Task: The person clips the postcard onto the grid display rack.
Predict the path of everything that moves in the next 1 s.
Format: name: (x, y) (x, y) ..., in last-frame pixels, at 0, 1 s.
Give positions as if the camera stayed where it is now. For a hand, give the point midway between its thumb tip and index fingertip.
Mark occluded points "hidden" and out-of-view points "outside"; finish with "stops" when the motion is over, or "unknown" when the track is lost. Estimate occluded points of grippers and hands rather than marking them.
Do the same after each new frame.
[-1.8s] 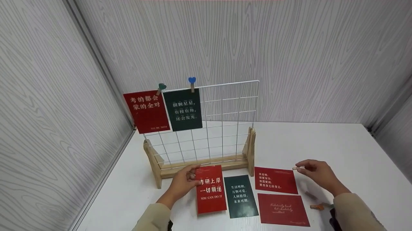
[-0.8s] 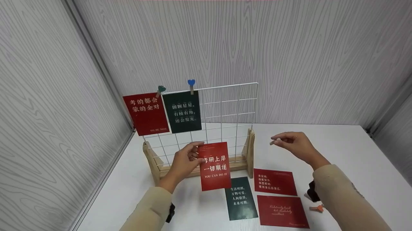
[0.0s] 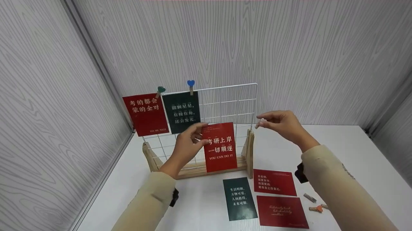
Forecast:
red "YOU CAN DO IT" postcard: (220, 148) (221, 120)
white heart clothespin: (260, 123) (240, 99)
left hand: (206, 129) (206, 102)
right hand: (256, 119) (240, 95)

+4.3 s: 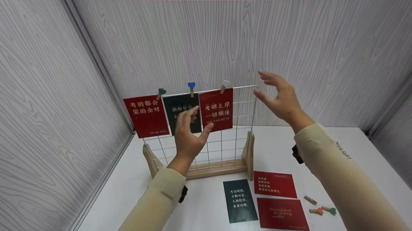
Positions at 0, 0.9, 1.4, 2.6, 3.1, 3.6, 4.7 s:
green heart clothespin: (330, 210) (330, 210) (330, 210) (330, 210) (330, 210) (331, 209) (333, 198)
left hand: (202, 113) (221, 154) (225, 167) (231, 182) (229, 185) (230, 185) (230, 182)
right hand: (253, 80) (297, 123) (313, 145) (326, 191) (325, 202) (325, 207) (326, 195)

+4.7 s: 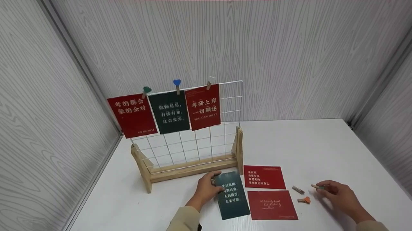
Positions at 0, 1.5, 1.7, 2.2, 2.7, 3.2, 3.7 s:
dark green postcard: (232, 195) (236, 164) (236, 159) (237, 142) (241, 128) (240, 116) (238, 106)
green heart clothespin: (318, 187) (280, 142) (275, 134) (264, 116) (256, 97) (250, 85) (246, 75)
left hand: (220, 177) (223, 142) (223, 137) (223, 122) (226, 108) (224, 97) (222, 89)
right hand: (312, 185) (277, 139) (272, 131) (262, 111) (255, 91) (250, 80) (245, 68)

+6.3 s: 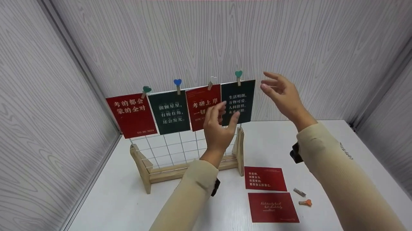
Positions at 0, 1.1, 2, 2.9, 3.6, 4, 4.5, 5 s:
red postcard with cursive script: (273, 207) (273, 207) (273, 207) (274, 208) (274, 207) (270, 204) (254, 196) (232, 188)
pink heart clothespin: (299, 192) (299, 192) (299, 192) (300, 193) (306, 182) (299, 178) (287, 173) (271, 168)
left hand: (229, 105) (245, 163) (256, 195) (256, 198) (253, 194) (249, 191) (233, 183) (212, 177)
right hand: (259, 77) (287, 134) (294, 177) (294, 190) (300, 180) (294, 174) (284, 169) (266, 163)

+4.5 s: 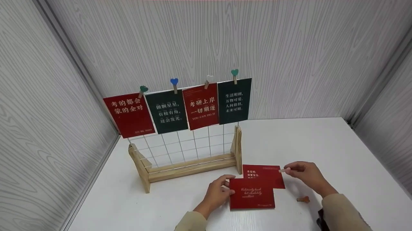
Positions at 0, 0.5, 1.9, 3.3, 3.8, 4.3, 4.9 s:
red postcard with cursive script: (252, 193) (230, 186) (184, 167) (173, 152) stops
pink heart clothespin: (285, 170) (268, 165) (223, 161) (189, 138) (185, 136) (182, 136) (181, 136)
left hand: (232, 181) (211, 175) (163, 159) (151, 144) stops
right hand: (282, 166) (264, 160) (220, 157) (189, 134) (186, 132) (183, 131) (179, 133)

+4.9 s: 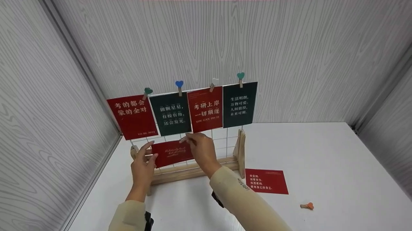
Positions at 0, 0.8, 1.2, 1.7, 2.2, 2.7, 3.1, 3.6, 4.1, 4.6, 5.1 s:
red landscape postcard with Chinese text: (267, 182) (267, 182) (267, 182) (267, 182) (267, 182) (267, 182) (267, 182) (267, 182) (274, 181) (272, 198) (271, 203)
left hand: (153, 144) (160, 152) (177, 161) (206, 167) (231, 175) (245, 182) (250, 184) (249, 178) (250, 181) (247, 190) (245, 192)
right hand: (182, 136) (198, 141) (211, 147) (230, 157) (249, 167) (269, 172) (285, 177) (297, 186) (299, 193) (300, 202) (301, 203)

